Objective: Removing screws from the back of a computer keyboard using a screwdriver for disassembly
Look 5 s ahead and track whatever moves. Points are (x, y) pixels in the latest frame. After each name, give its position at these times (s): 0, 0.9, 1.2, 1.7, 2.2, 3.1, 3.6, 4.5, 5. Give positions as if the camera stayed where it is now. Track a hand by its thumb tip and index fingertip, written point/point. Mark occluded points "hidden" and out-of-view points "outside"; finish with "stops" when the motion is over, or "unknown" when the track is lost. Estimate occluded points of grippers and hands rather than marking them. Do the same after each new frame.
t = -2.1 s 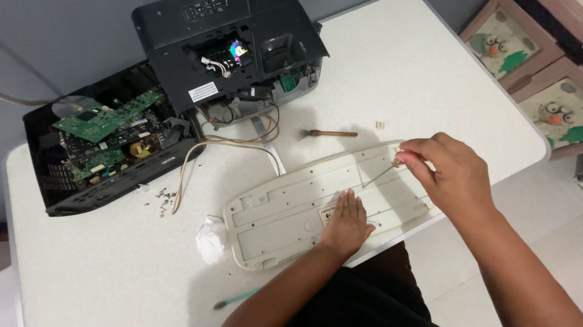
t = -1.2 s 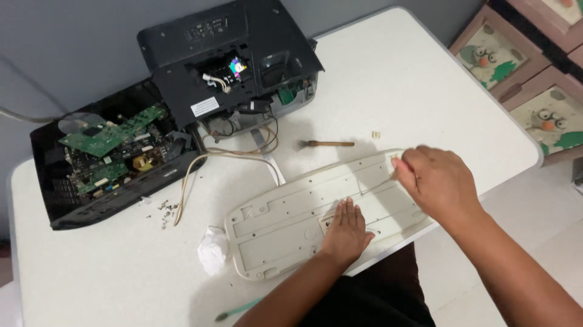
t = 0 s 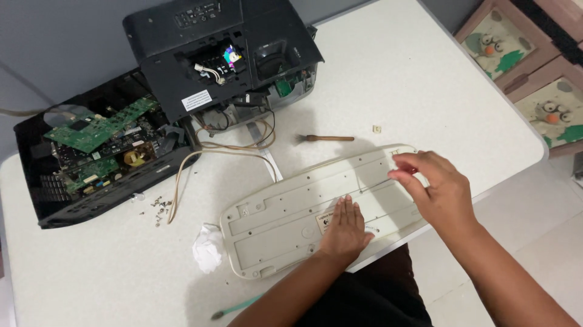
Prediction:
red-handled screwdriver: (394, 177) (387, 177) (383, 180) (378, 183) (408, 187) (331, 226) (345, 228) (338, 218) (344, 217)
left hand: (375, 237)/(357, 207) (366, 246)/(358, 208) (365, 246)/(358, 207) (365, 243)/(356, 206) (365, 248)/(355, 207) (159, 257)/(153, 247) (140, 223)/(137, 217) (150, 219)/(151, 214) (149, 221)/(150, 221)
right hand: (393, 172)/(394, 159) (398, 176)/(390, 155) (389, 179)/(386, 168) (376, 177)/(379, 166) (415, 179)/(427, 173) (365, 220)/(353, 227) (369, 212)/(357, 226) (368, 211)/(359, 218) (374, 211)/(364, 217)

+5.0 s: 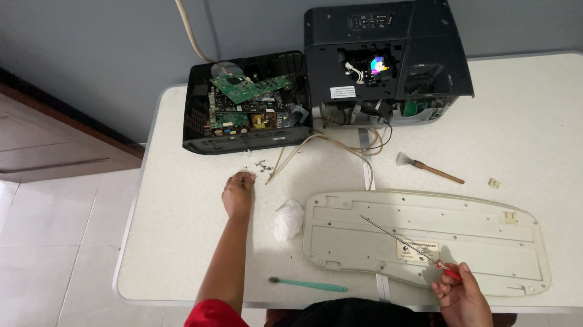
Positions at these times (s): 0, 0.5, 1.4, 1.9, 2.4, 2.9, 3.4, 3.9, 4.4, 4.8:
red-handled screwdriver: (424, 254) (422, 256) (474, 256) outside outside outside outside (512, 319) outside outside
beige computer keyboard: (424, 237) (424, 237) (424, 237) (424, 237) (424, 237) (424, 237) (424, 237) (424, 237) (407, 237) (406, 241)
small metal screw: hidden hidden hidden (421, 257) (425, 256) (428, 267) (475, 298) (467, 284) (531, 233) (498, 197)
left hand: (251, 177)/(250, 177) (256, 180)/(252, 179) (339, 218)/(339, 216) (412, 243)/(415, 250) (420, 249)/(423, 255) (424, 261)/(424, 265) (479, 303)/(474, 296) (474, 280)/(471, 262) (470, 260)/(471, 228) (470, 257)/(472, 229)
right hand: (464, 263)/(447, 265) (463, 266)/(447, 268) (544, 282)/(522, 266) outside outside outside outside outside outside outside

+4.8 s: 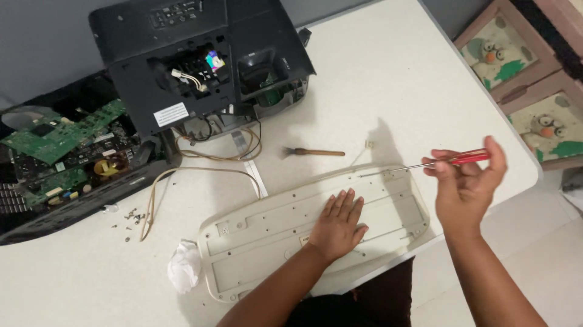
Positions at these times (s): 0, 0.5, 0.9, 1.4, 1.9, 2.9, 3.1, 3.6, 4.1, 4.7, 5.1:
red-handled screwdriver: (432, 163) (392, 160) (389, 159) (383, 159) (381, 157) (370, 165) (366, 170) (367, 167) stops
small metal screw: (361, 176) (351, 176) stops
right hand: (443, 164)/(485, 141) (401, 160)/(425, 132) (391, 161)/(416, 131) (385, 159)/(407, 130) (395, 154)/(399, 133) (385, 150)/(378, 135) (373, 156)/(372, 148) (377, 161)/(370, 144) (382, 151)/(378, 137) (388, 159)/(382, 136) (369, 157)/(381, 148)

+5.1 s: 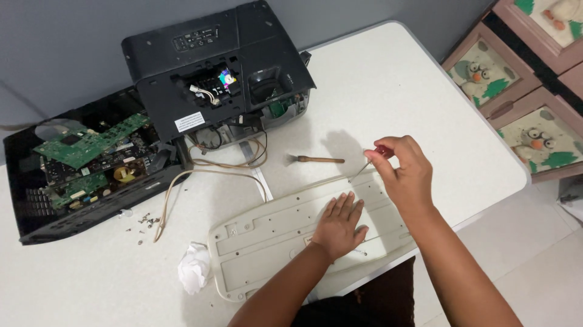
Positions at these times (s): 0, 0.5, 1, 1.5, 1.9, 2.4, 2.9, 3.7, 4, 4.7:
red-handled screwdriver: (369, 162) (372, 168) (369, 167) (365, 155) (340, 235) (354, 236) (429, 199) (421, 213) (392, 201) (364, 182)
beige computer keyboard: (318, 233) (318, 233) (318, 233) (318, 233) (318, 233) (318, 233) (320, 230) (300, 244) stops
left hand: (367, 229)/(363, 202) (367, 229)/(362, 203) (367, 229)/(362, 202) (367, 229)/(361, 201) (361, 228)/(361, 208) (364, 230)/(362, 201) (215, 268)/(203, 251) (202, 275)/(182, 260) (325, 233)/(318, 209) (373, 187)/(371, 168)
right hand: (367, 152)/(376, 144) (376, 161)/(373, 150) (374, 169)/(366, 153) (380, 157)/(372, 136) (342, 238)/(317, 225) (369, 228)/(361, 227) (427, 195)/(424, 205) (422, 212)/(414, 214) (387, 205)/(378, 198) (372, 185)/(367, 158)

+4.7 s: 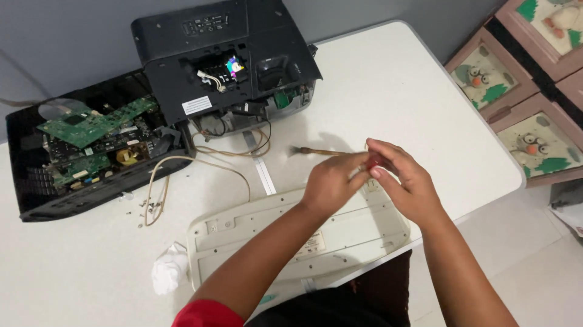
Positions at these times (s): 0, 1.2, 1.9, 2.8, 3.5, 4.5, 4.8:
red-handled screwdriver: (366, 168) (366, 163) (365, 163) (364, 163) (356, 169) (356, 170) (406, 181)
left hand: (374, 175)/(373, 156) (362, 268)/(351, 211) (363, 268)/(351, 210) (363, 267)/(351, 210) (363, 266)/(351, 209) (361, 263)/(353, 210) (357, 251)/(350, 212)
right hand: (374, 171)/(371, 144) (381, 159)/(373, 147) (381, 159)/(373, 146) (380, 160)/(374, 147) (366, 169)/(354, 153) (354, 165)/(359, 156) (456, 175)/(455, 177)

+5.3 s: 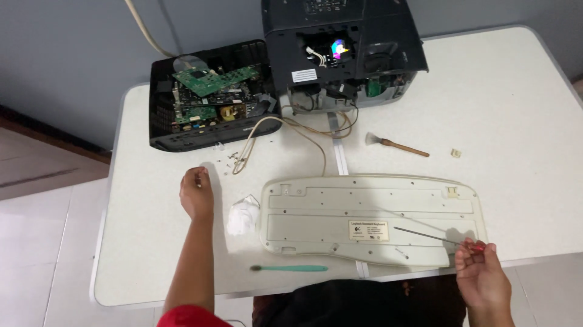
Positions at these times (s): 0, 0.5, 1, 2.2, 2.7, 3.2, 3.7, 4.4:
red-handled screwdriver: (451, 242) (449, 242) (465, 255) (513, 303) (512, 304) (511, 302) (508, 294) (472, 279)
small metal screw: hidden hidden (211, 164) (404, 291) (404, 297) (400, 298) (400, 290) (390, 275)
left hand: (202, 172)/(203, 171) (230, 165)/(224, 167) (211, 165)/(208, 170) (401, 295)/(402, 291) (401, 301)/(402, 298) (394, 299)/(400, 297) (395, 295)/(396, 289) (420, 292)/(421, 257)
right hand: (492, 244)/(477, 245) (493, 244)/(480, 243) (517, 258)/(504, 256) outside outside outside/(581, 288) (570, 298)/(580, 278) (516, 279)/(525, 268)

